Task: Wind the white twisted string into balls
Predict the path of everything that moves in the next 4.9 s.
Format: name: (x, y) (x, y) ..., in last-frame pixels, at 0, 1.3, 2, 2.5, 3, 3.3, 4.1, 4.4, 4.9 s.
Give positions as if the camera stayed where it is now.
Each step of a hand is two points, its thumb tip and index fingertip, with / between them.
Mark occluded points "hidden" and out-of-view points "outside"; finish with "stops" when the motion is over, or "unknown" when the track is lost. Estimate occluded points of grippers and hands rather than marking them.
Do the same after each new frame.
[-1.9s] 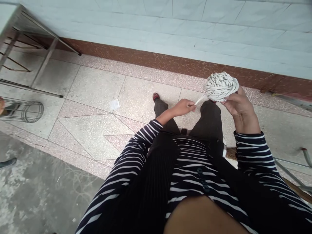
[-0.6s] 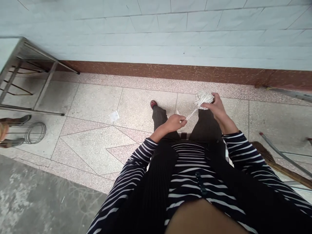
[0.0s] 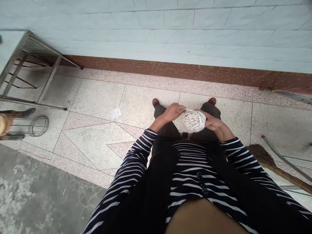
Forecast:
white twisted string ball: (194, 121) (194, 124) (200, 138) (225, 133) (246, 97) (255, 87) (235, 100) (199, 104) (192, 90)
left hand: (186, 110)/(185, 115) (186, 123)/(190, 123) (189, 113)/(197, 108) unknown
right hand: (199, 124)/(189, 114) (190, 124)/(184, 115) (208, 118)/(215, 101) (195, 121)/(204, 102) (197, 111)/(202, 94) (219, 105)/(218, 94) (217, 111)/(217, 111) (210, 110)/(208, 114) (197, 96)/(196, 102)

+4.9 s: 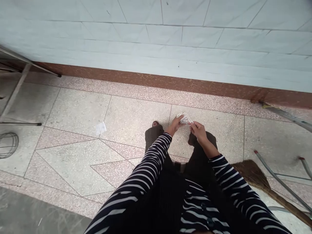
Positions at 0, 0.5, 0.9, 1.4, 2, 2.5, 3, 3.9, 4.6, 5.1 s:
white twisted string ball: (183, 120) (197, 107) stops
small white string ball: hidden hidden hidden (209, 140) (231, 146) (210, 142) (269, 144) (240, 143) (209, 140) (216, 149)
left hand: (185, 115)/(184, 116) (183, 111)/(181, 110) (193, 124)/(195, 125) (205, 130)/(206, 131) (207, 148)/(203, 153) (213, 142)/(204, 150) (220, 154)/(212, 155) (203, 150)/(196, 154) (197, 149)/(195, 152) (194, 144)/(195, 148)
right hand: (189, 121)/(189, 125) (187, 114)/(187, 119) (190, 121)/(194, 128) (211, 155)/(205, 148) (226, 152)/(221, 135) (210, 147)/(205, 142) (262, 143)/(254, 135) (225, 157)/(225, 135) (200, 160)/(203, 134) (206, 178)/(207, 138)

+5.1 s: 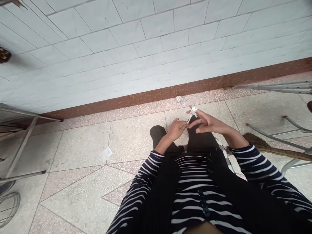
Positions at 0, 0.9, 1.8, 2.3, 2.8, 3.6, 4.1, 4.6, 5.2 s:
small white string ball: (194, 111) (197, 113) (187, 132) (190, 130) (192, 120) (188, 136) (186, 125) (189, 112) (188, 113)
left hand: (186, 124)/(189, 127) (188, 130)/(189, 133) (183, 125)/(186, 127) (180, 128)/(182, 129) (184, 131)/(186, 133) (182, 125)/(185, 127) (180, 126)/(181, 128) (183, 129)/(184, 130) (185, 130)/(185, 132)
right hand: (195, 133)/(187, 108) (199, 132)/(191, 114) (194, 153)/(180, 137) (198, 146)/(186, 135) (196, 138)/(185, 123) (198, 155)/(181, 140) (194, 141)/(183, 130) (194, 134)/(183, 119) (193, 134)/(183, 121)

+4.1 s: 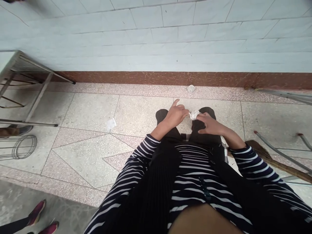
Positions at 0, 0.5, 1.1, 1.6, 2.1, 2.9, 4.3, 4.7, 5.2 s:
small white string ball: (194, 115) (202, 102) (201, 103) (201, 105) (196, 126) (203, 107) (195, 117) (188, 126) (200, 108)
left hand: (188, 114)/(188, 117) (190, 118)/(190, 120) (192, 119)/(191, 121) (192, 121)/(191, 123) (189, 113)/(190, 115) (190, 118)/(190, 120) (187, 117)/(188, 118) (187, 121)/(186, 124) (190, 123)/(189, 124)
right hand: (198, 132)/(189, 119) (201, 125)/(194, 108) (200, 125)/(193, 110) (201, 129)/(193, 110) (206, 147)/(187, 127) (201, 133)/(192, 111) (196, 137)/(187, 120) (192, 142)/(188, 133) (195, 127)/(194, 114)

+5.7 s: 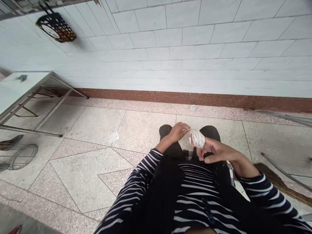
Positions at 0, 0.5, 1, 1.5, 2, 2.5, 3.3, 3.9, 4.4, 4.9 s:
small white string ball: (197, 139) (194, 140) (202, 119) (199, 133) (200, 133) (198, 131) (207, 122) (192, 138) (201, 131) (206, 120)
left hand: (189, 131)/(190, 133) (189, 133)/(187, 136) (193, 137)/(193, 139) (195, 127)/(196, 128) (197, 131)/(200, 128) (198, 129)/(195, 127) (198, 131)/(196, 137) (193, 127)/(195, 130) (194, 136)/(195, 138) (196, 136)/(195, 140)
right hand: (202, 160)/(189, 142) (195, 152)/(194, 146) (200, 137)/(194, 124) (197, 140)/(197, 137) (200, 137)/(199, 137) (198, 134)/(200, 129) (204, 122)/(206, 123) (195, 138)/(193, 136) (204, 131)/(202, 130) (204, 121)/(208, 123)

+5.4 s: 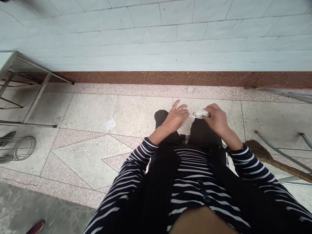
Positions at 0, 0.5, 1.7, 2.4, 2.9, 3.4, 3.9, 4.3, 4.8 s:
small white string ball: (200, 114) (209, 111) (208, 102) (214, 99) (197, 125) (195, 129) (228, 114) (199, 117) (207, 100)
left hand: (188, 116)/(188, 119) (187, 117)/(191, 119) (193, 121)/(192, 125) (192, 121)/(188, 126) (192, 120)/(192, 121) (193, 123)/(192, 126) (187, 112)/(188, 116) (191, 117)/(193, 118) (197, 120)/(193, 126)
right hand: (202, 117)/(199, 116) (211, 114)/(208, 113) (205, 107)/(211, 103) (212, 104)/(218, 101) (199, 127)/(200, 121) (198, 131)/(198, 127) (224, 115)/(222, 109) (202, 119)/(203, 114) (206, 104)/(213, 102)

